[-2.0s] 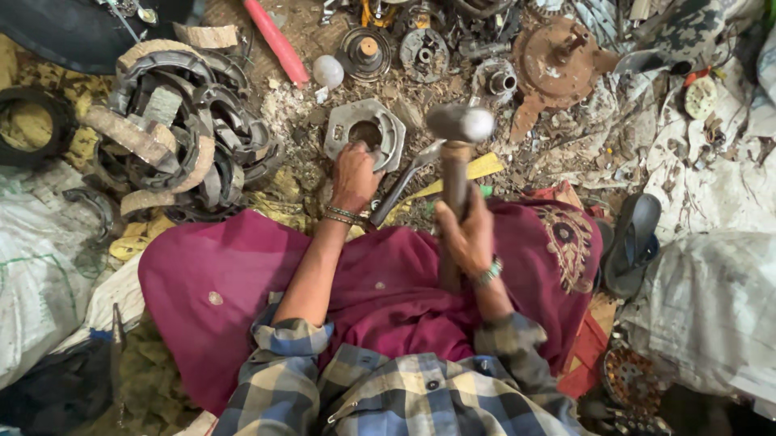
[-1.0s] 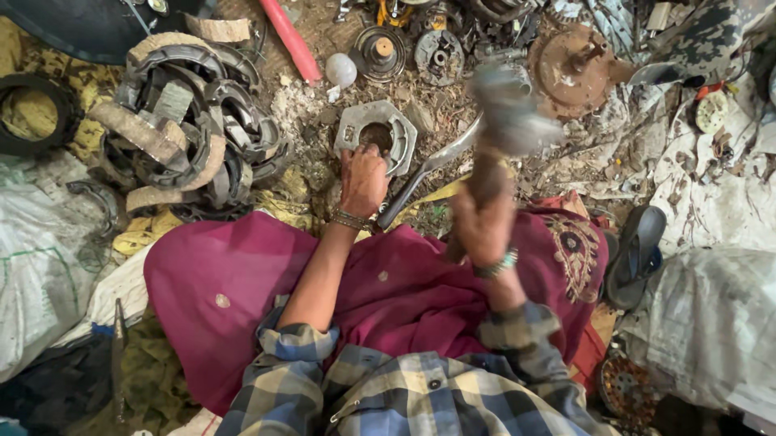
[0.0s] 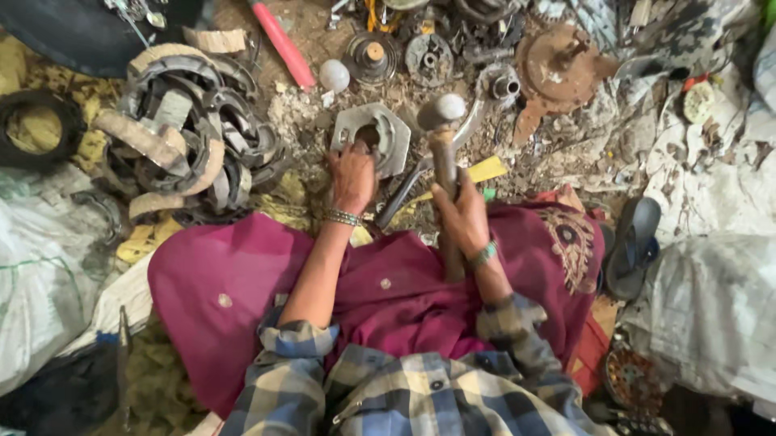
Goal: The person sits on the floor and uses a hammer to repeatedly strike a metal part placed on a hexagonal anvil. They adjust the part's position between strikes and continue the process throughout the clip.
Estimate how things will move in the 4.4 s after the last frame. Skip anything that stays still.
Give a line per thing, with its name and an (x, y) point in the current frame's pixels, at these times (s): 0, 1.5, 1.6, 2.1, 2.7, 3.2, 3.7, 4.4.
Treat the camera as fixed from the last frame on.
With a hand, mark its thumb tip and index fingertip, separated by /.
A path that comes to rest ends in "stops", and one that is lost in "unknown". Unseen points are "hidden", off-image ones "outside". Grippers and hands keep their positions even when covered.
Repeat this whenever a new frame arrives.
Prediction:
wooden-handled hammer: (445, 163) (491, 155) (561, 154) (447, 177) (430, 179) (567, 180) (529, 158) (471, 163)
right hand: (437, 187)/(451, 172) (470, 189)/(483, 172) (516, 196)/(539, 177) (441, 208)/(454, 195) (421, 200)/(438, 187) (501, 207)/(513, 191) (498, 202)/(511, 184) (459, 195)/(469, 185)

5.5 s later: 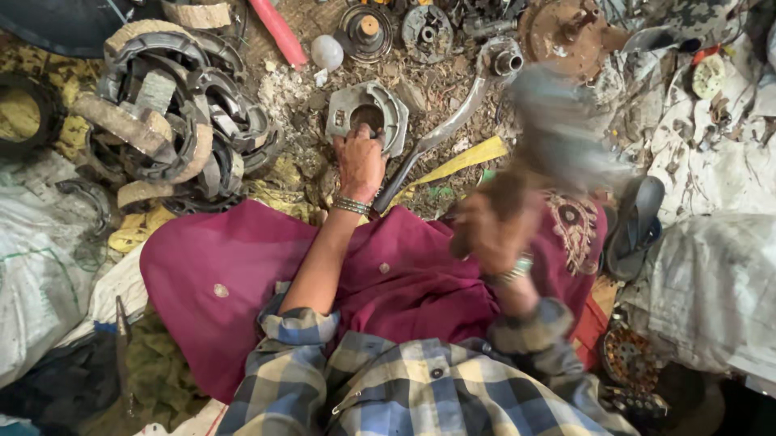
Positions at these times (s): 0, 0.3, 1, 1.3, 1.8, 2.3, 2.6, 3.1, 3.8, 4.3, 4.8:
wooden-handled hammer: (531, 170) (454, 160) (437, 166) (578, 156) (462, 170) (465, 179) (467, 166) (423, 178) (458, 174) (472, 164) (483, 182)
curved metal brake shoe: (392, 111) (376, 105) (384, 107) (394, 107) (394, 110) (397, 109) (396, 106) (389, 109) (387, 105) (375, 100) (380, 109)
left hand: (385, 155)/(382, 143) (383, 154)/(369, 150) (379, 151)/(372, 142) (393, 157)/(390, 141) (393, 156)/(385, 141) (387, 156)/(390, 141) (385, 150)/(390, 141) (379, 142)/(378, 139) (386, 156)/(384, 140) (375, 145)/(369, 119) (379, 158)/(377, 134)
right hand: (470, 195)/(490, 180) (443, 191)/(457, 181) (429, 201)/(445, 186) (516, 200)/(534, 175) (453, 193)/(467, 176) (441, 200)/(458, 178) (458, 195)/(468, 181) (428, 201)/(444, 182) (436, 198)/(449, 189) (462, 179)/(464, 175) (483, 171)/(472, 175)

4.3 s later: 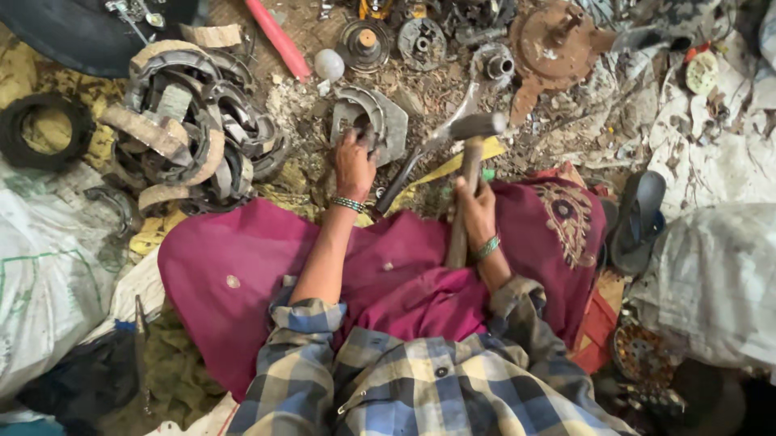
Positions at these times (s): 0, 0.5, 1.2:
wooden-handled hammer: (470, 167) (483, 185) (501, 315)
curved metal brake shoe: (373, 109) (379, 117) (376, 125)
left hand: (376, 152)/(369, 128) (380, 164)/(377, 141) (370, 178)/(363, 152)
right hand: (461, 181)/(464, 178) (483, 174)/(473, 179) (540, 387)/(538, 290)

